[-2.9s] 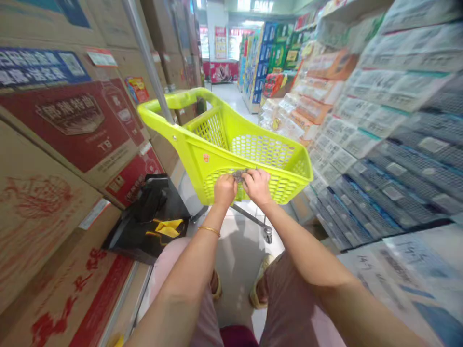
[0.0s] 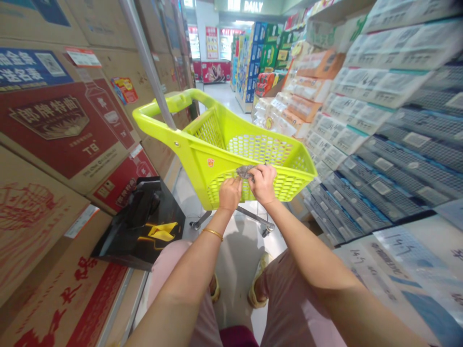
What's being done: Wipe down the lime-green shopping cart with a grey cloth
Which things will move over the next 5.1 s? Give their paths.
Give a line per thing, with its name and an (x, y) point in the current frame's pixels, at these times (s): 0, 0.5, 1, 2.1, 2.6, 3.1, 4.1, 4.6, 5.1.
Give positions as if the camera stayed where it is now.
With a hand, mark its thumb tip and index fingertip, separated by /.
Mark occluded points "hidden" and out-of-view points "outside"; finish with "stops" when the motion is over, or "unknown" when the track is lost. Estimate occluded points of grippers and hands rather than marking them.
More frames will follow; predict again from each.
grey cloth: (245, 173) (245, 193) (250, 171) (246, 173) (239, 188) (240, 176) (237, 182) (236, 191) (237, 181)
left hand: (241, 181)/(241, 181) (244, 180)/(243, 178) (245, 182)/(244, 180) (238, 184)/(238, 183) (233, 186)/(234, 179) (233, 180)/(235, 182) (232, 185)/(232, 186) (231, 186)/(232, 185) (231, 187)/(232, 189)
right hand: (250, 176)/(246, 173) (248, 197)/(245, 194) (255, 175)/(251, 171) (250, 176)/(248, 172) (242, 193)/(239, 189) (243, 179)/(239, 175) (240, 185)/(237, 182) (238, 197)/(235, 194) (241, 185)/(237, 182)

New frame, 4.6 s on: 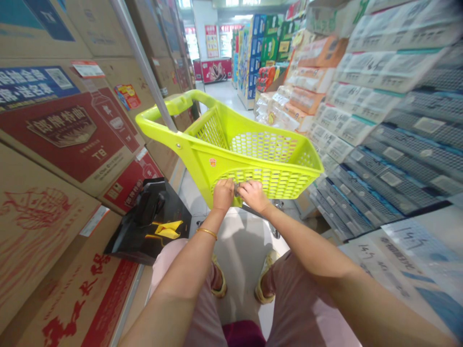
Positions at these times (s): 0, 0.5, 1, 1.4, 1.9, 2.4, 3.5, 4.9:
grey cloth: (237, 189) (237, 178) (235, 197) (235, 184) (234, 185) (236, 188) (236, 181) (223, 178)
left hand: (232, 184)/(234, 183) (232, 185)/(233, 187) (231, 184)/(233, 183) (232, 186)/(233, 185) (231, 187)/(233, 186) (232, 185)/(234, 184) (231, 186)/(234, 186) (220, 184)/(222, 188)
right hand: (240, 194)/(237, 192) (241, 182)/(238, 179) (239, 201)/(237, 199) (237, 186)/(235, 183) (238, 190)/(235, 187) (240, 192)/(237, 190) (238, 184)/(235, 180) (226, 184)/(224, 180)

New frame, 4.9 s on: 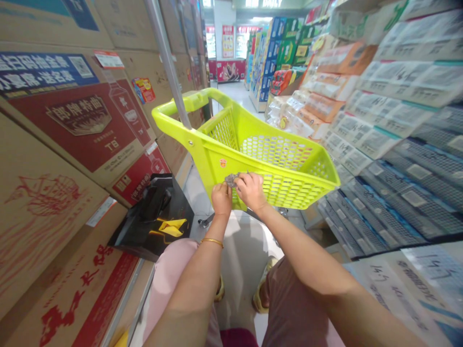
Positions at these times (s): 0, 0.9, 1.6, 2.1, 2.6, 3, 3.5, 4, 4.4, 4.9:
grey cloth: (232, 180) (237, 175) (236, 190) (236, 192) (235, 187) (237, 199) (238, 181) (237, 198) (239, 186) (236, 186)
right hand: (236, 186)/(233, 182) (239, 180)/(237, 176) (238, 195)/(236, 192) (237, 194)/(236, 192) (237, 192)/(235, 189) (238, 202)/(237, 201) (241, 184)/(240, 181) (238, 202)/(237, 200) (238, 190)/(237, 187) (238, 192)/(236, 188)

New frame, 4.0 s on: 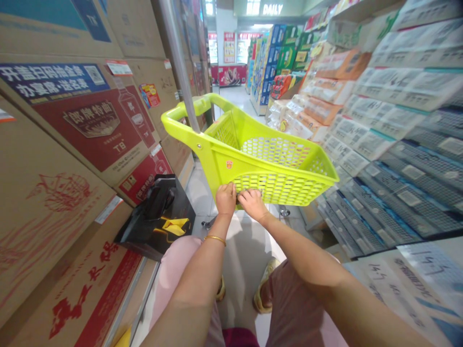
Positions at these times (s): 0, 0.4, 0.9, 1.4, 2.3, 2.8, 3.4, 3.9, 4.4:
grey cloth: (238, 198) (240, 186) (237, 186) (237, 191) (228, 194) (226, 181) (229, 191) (229, 186) (229, 197)
left hand: (235, 185)/(235, 189) (235, 185)/(235, 191) (233, 188)/(234, 191) (233, 187)/(233, 186) (222, 185)/(224, 184) (220, 186)/(224, 187) stops
right hand: (240, 201)/(239, 200) (240, 189)/(238, 187) (240, 191)/(238, 188) (238, 195)/(236, 192) (232, 197)/(230, 196) (231, 186)/(228, 182) (232, 194)/(230, 191) (232, 191)/(229, 188) (231, 200)/(230, 198)

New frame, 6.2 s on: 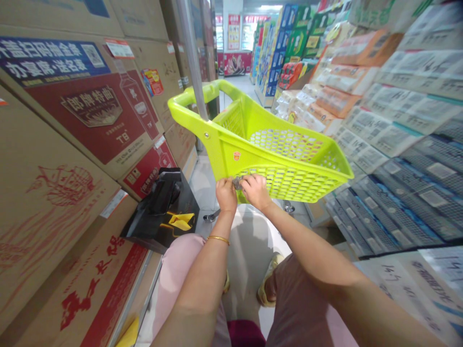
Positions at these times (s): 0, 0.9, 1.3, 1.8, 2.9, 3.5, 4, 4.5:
grey cloth: (239, 182) (236, 159) (231, 165) (232, 154) (234, 152) (237, 147) (237, 142) (255, 153)
left hand: (231, 180)/(235, 183) (235, 173)/(239, 176) (233, 175)/(238, 181) (224, 154)/(229, 156) (224, 141)/(226, 139) (232, 135)/(232, 135) (233, 136)/(234, 140) (237, 136)/(235, 140)
right hand: (242, 188)/(239, 184) (241, 166)/(237, 161) (234, 173)/(233, 167) (235, 160)/(233, 156) (239, 157)/(236, 155) (237, 157)/(234, 153) (241, 146)/(238, 135) (259, 156)/(258, 149)

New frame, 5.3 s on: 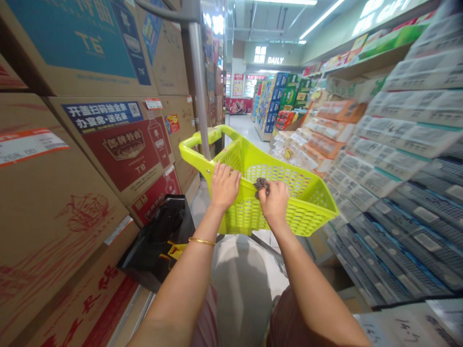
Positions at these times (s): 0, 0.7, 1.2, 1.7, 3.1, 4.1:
grey cloth: (261, 186) (244, 187) (245, 182) (259, 195) (265, 199) (265, 200)
right hand: (265, 188)/(265, 183) (253, 200)/(242, 178) (244, 193)/(244, 173) (266, 200)/(260, 184) (271, 190)/(270, 190) (272, 190)/(271, 189)

